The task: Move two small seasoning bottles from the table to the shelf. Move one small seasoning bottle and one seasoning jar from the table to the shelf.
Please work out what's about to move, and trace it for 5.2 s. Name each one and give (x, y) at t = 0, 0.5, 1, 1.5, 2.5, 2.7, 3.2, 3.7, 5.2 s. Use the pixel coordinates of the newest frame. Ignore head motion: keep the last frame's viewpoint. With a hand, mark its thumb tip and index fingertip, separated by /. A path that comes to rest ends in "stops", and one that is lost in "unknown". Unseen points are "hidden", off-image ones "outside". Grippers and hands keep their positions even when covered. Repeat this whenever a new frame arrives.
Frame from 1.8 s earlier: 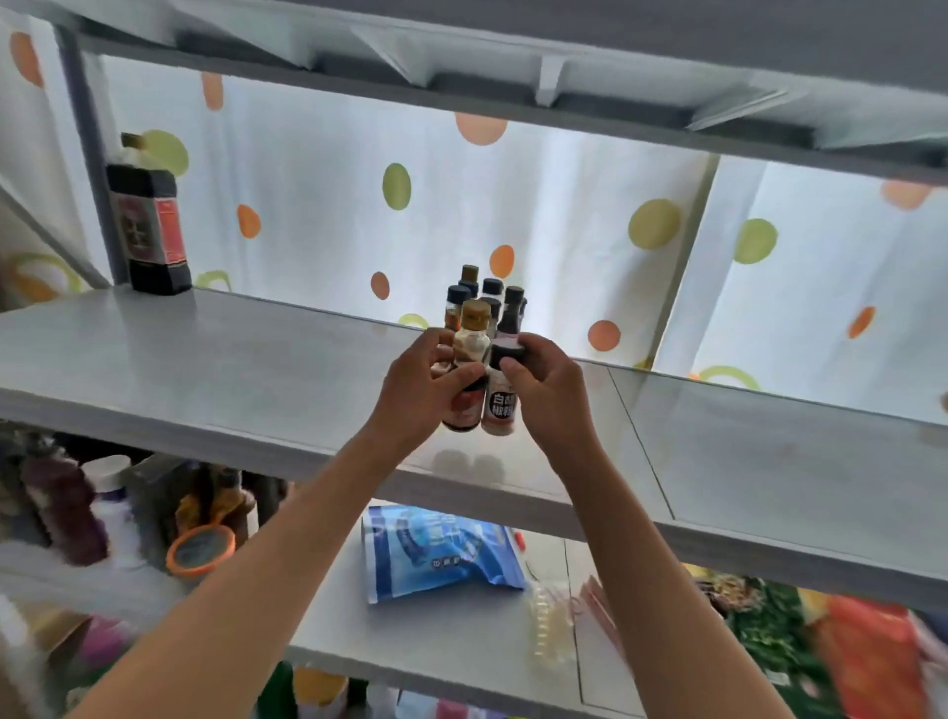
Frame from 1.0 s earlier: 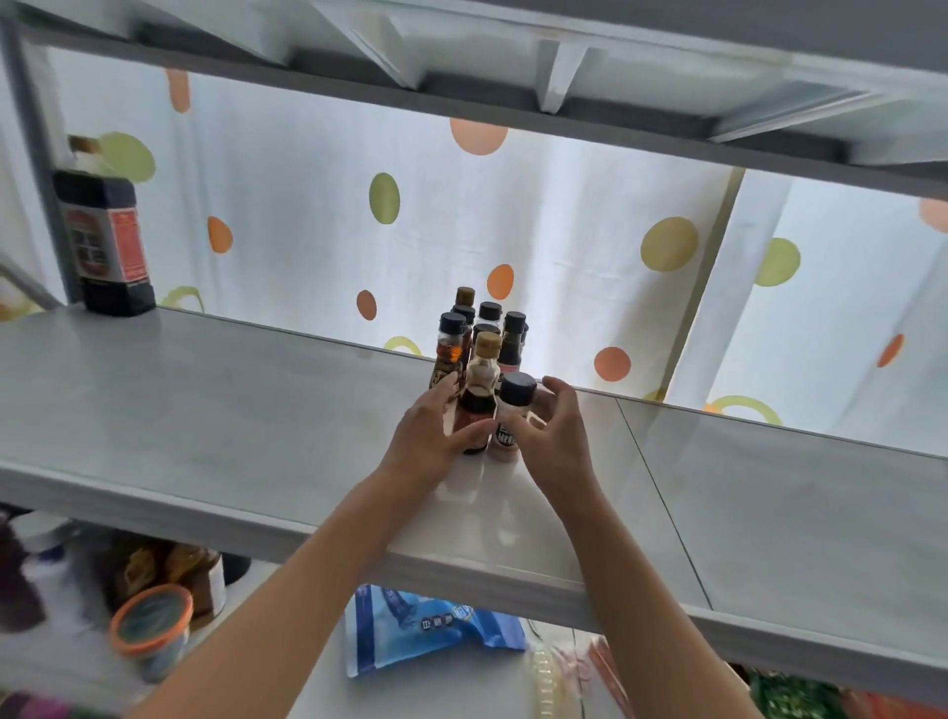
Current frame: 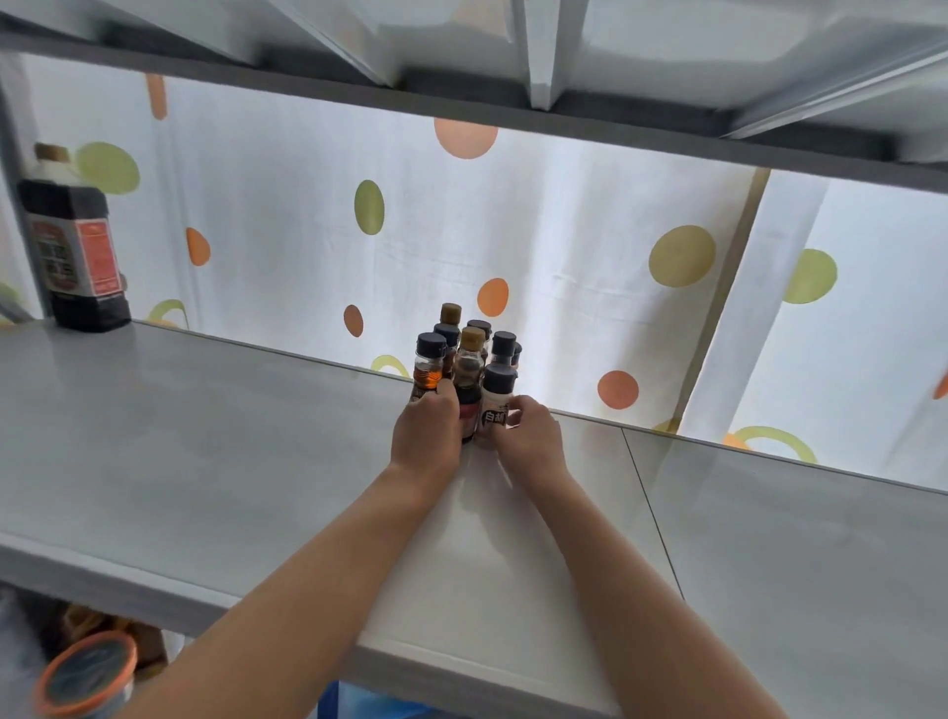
left hand: (458, 409)/(449, 396) (456, 408)/(445, 388) (498, 432)/(487, 427) (473, 526)/(469, 530) unknown
right hand: (486, 427)/(496, 410) (483, 421)/(507, 410) (519, 459)/(510, 443) (500, 546)/(499, 563) unknown

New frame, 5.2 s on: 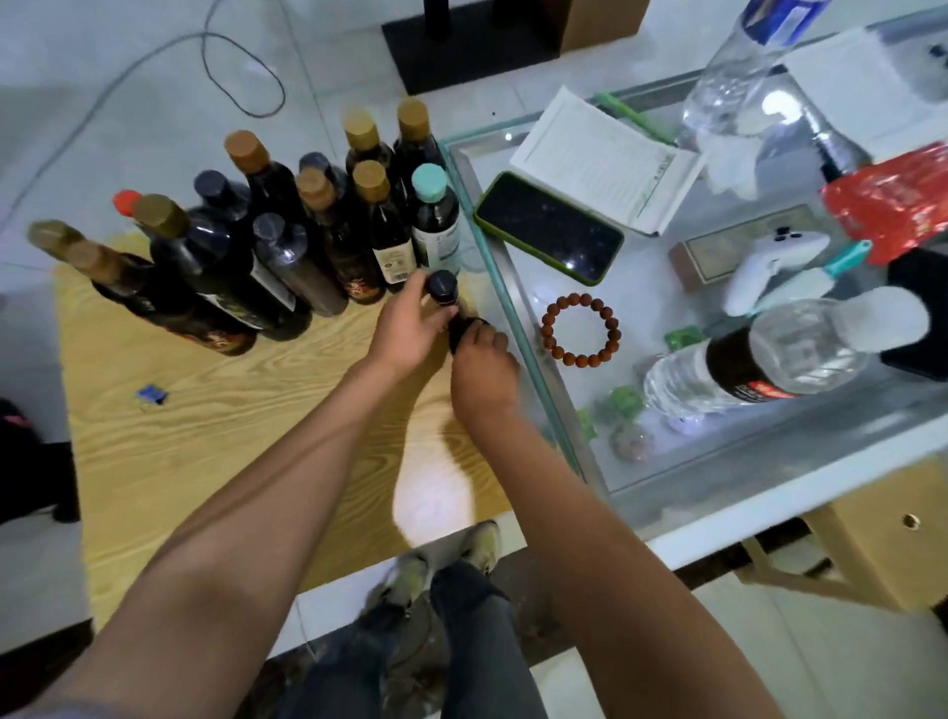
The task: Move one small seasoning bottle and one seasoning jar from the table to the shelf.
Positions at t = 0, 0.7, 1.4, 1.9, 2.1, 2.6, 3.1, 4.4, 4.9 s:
small black-capped bottle of amber oil: (443, 295) (309, 397) (449, 560) hidden hidden hidden hidden hidden hidden
orange-red seasoning jar with black lid: (462, 332) (397, 366) (524, 636) hidden hidden hidden hidden hidden hidden
left hand: (455, 307)/(438, 280) (312, 375)/(310, 373) (497, 531)/(468, 504) unknown
right hand: (472, 361)/(481, 321) (385, 387)/(410, 357) (539, 612)/(594, 555) unknown

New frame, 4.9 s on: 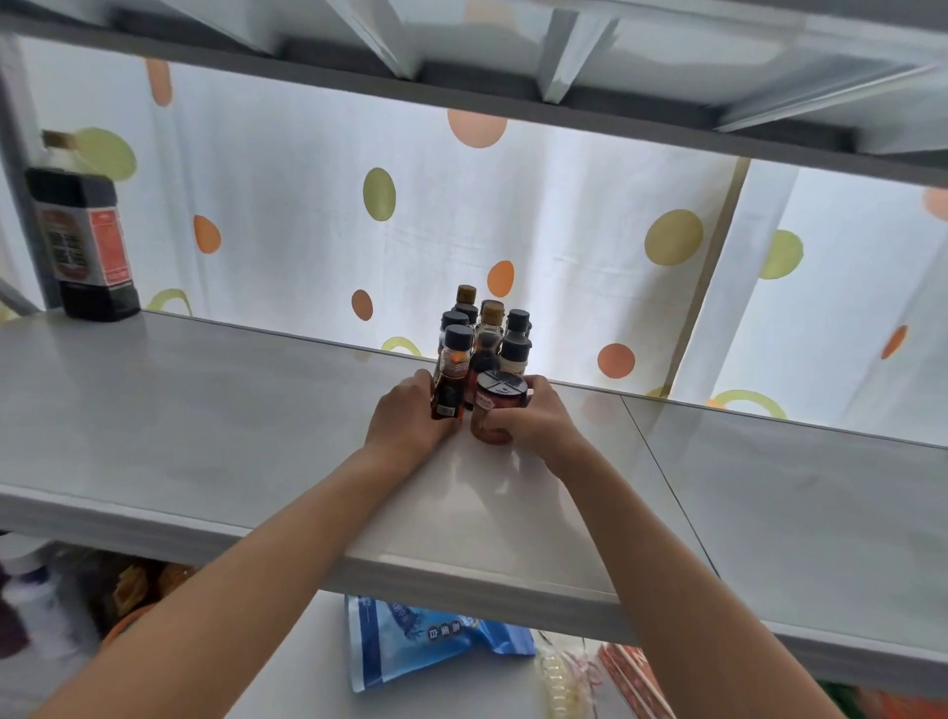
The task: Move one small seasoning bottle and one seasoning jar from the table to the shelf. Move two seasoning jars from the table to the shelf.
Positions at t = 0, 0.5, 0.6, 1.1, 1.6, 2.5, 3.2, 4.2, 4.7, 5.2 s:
orange-red seasoning jar with black lid: (498, 406) (494, 399) (494, 397) (492, 396) (490, 382) stops
left hand: (461, 414)/(431, 398) (464, 409)/(434, 391) (464, 410)/(434, 392) (457, 413)/(429, 391) (451, 504)/(429, 474) unknown
right hand: (486, 421)/(508, 389) (482, 416)/(507, 396) (479, 414)/(506, 395) (478, 423)/(516, 399) (505, 505)/(508, 519) unknown

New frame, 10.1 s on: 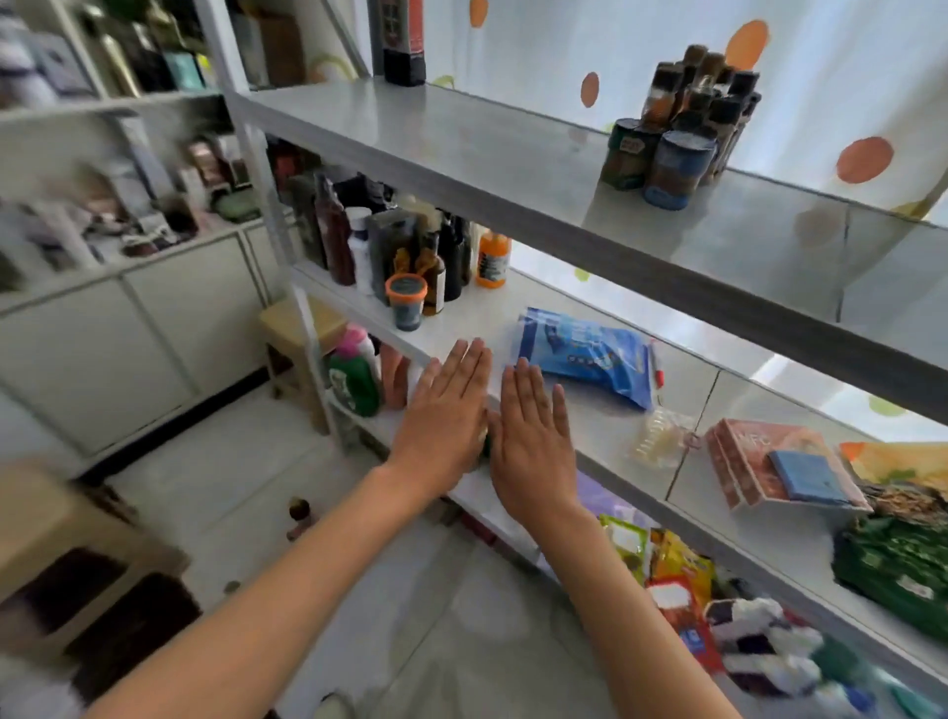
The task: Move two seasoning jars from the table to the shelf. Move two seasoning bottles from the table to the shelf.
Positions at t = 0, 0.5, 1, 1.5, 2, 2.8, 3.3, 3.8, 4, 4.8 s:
left hand: (479, 398)/(481, 343) (126, 597)/(77, 534) unknown
right hand: (494, 410)/(514, 364) (147, 599)/(148, 528) outside unknown

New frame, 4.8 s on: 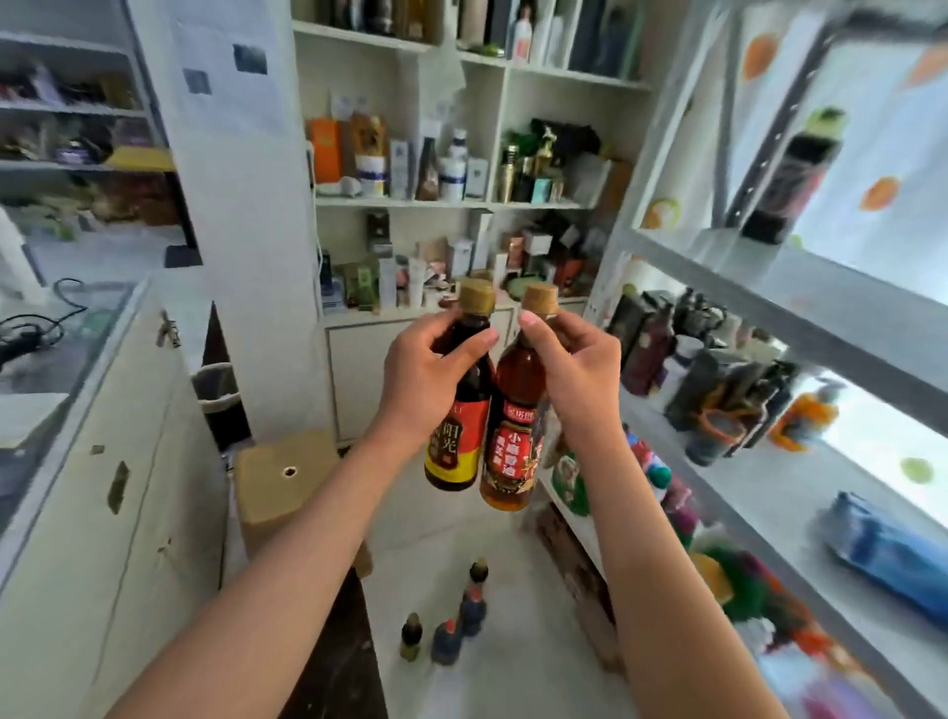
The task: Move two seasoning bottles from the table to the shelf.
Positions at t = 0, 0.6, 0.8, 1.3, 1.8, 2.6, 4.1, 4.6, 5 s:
dark sauce bottle with red and yellow label: (461, 390) (646, 293) (711, 261) (831, 184) (819, 209) (814, 208) (833, 193) stops
amber sesame oil bottle with red label: (518, 402) (693, 312) (757, 279) (871, 203) (862, 214) (853, 210) (870, 196) stops
left hand: (495, 325)/(488, 310) (693, 239)/(695, 237) (761, 206)/(759, 210) (872, 134)/(869, 143) (852, 171)/(855, 169) (809, 241)/(797, 221) (819, 230)/(806, 207) (798, 265)/(776, 256) (767, 280)/(762, 268)
right hand: (527, 316)/(522, 322) (727, 236)/(717, 241) (801, 201)/(784, 222) (914, 129)/(897, 145) (895, 163)/(883, 176) (817, 249)/(850, 231) (830, 242)/(865, 225) (821, 261)/(835, 257) (798, 288)/(800, 294)

